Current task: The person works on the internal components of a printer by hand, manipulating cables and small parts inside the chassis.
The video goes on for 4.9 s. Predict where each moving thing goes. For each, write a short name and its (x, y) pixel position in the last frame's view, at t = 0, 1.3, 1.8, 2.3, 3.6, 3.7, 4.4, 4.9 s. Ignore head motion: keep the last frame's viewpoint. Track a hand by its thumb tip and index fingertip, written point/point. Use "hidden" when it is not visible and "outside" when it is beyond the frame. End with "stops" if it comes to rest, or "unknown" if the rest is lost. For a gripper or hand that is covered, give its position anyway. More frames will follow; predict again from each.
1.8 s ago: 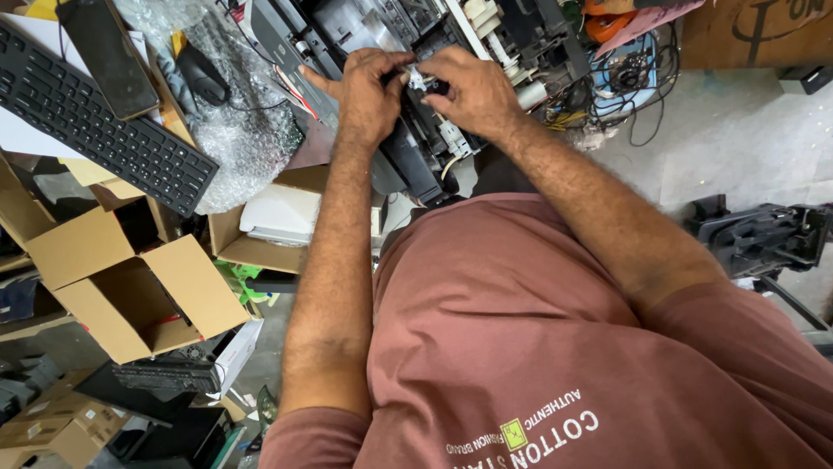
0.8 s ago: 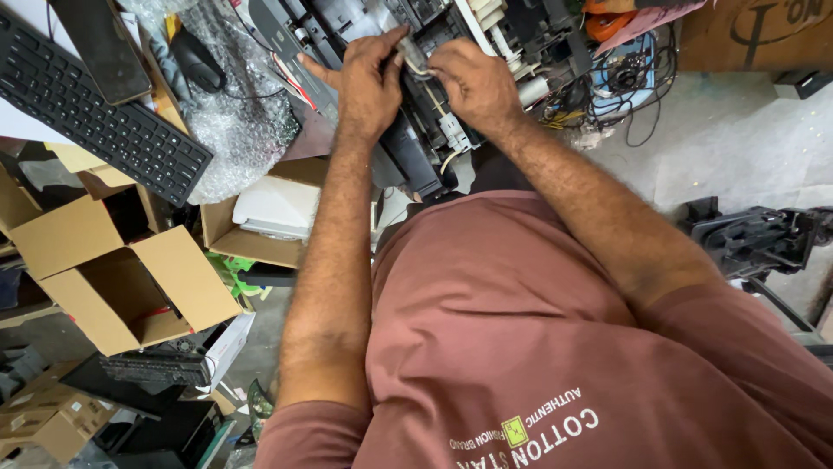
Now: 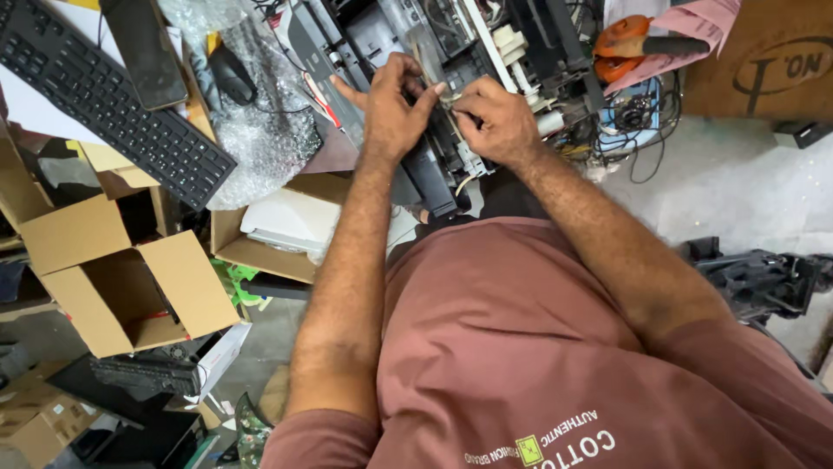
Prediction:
left hand: (442, 88)/(419, 71) (431, 100)/(426, 59) (423, 82)/(404, 52) (427, 84)/(412, 80) (415, 88)/(418, 85) (424, 86)/(415, 87) stops
right hand: (459, 115)/(456, 105) (456, 130)/(455, 121) (472, 92)/(474, 85) (458, 101)/(456, 93) (452, 115)/(440, 105) (451, 115)/(441, 105) (448, 116)/(438, 105) (445, 120)/(437, 107)

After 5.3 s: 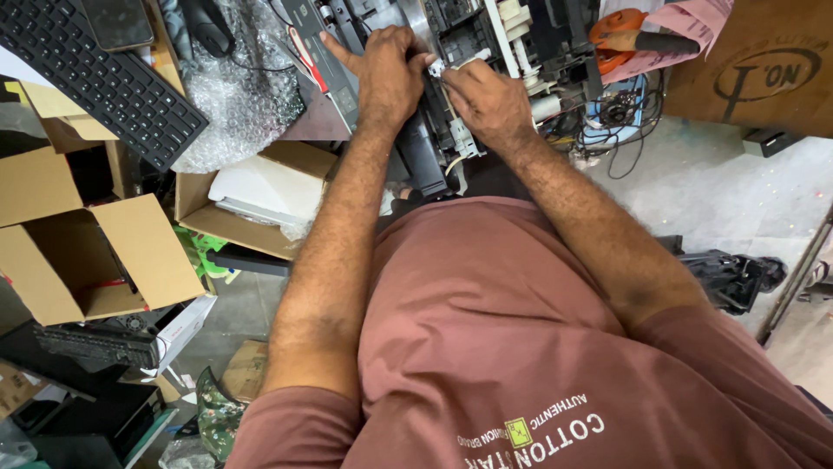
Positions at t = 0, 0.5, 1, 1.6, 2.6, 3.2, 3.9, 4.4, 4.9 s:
left hand: (430, 57)/(418, 54) (432, 55)/(420, 55) (431, 56)/(421, 54) (432, 57)/(422, 58) (428, 58)/(420, 56) (430, 58)/(423, 55) (435, 62)/(426, 61) (437, 64)/(428, 61) (428, 78)/(435, 60)
right hand: (448, 90)/(445, 75) (448, 90)/(443, 74) (449, 90)/(447, 73) (455, 93)/(438, 68) (442, 78)/(451, 67) (438, 82)/(448, 76) (439, 82)/(448, 69) (446, 79)/(447, 65) (452, 75)/(456, 60)

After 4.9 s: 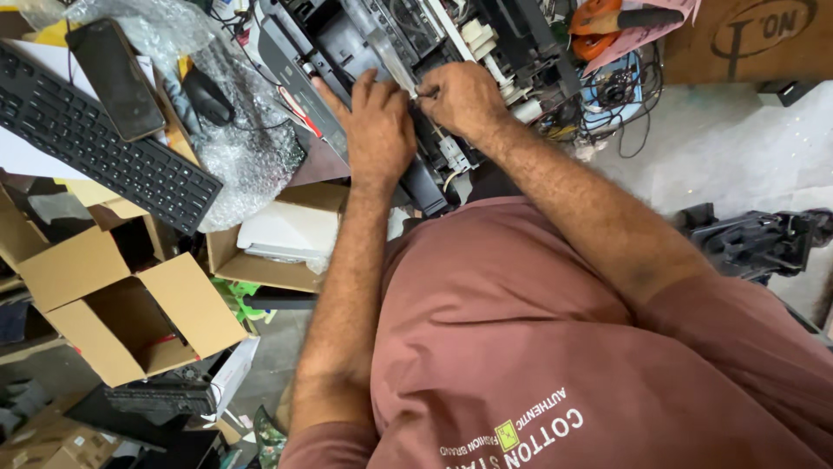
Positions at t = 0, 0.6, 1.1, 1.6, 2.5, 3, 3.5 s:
left hand: (398, 112)/(400, 94) (412, 111)/(410, 100) (416, 118)/(418, 94) (420, 131)/(423, 95) (436, 128)/(435, 91) (437, 124)/(433, 95) (432, 129)/(422, 91)
right hand: (420, 102)/(421, 87) (445, 107)/(433, 96) (505, 136)/(496, 125) (512, 132)/(504, 125) (515, 120)/(507, 122) (520, 103)/(511, 94) (503, 102)/(495, 95)

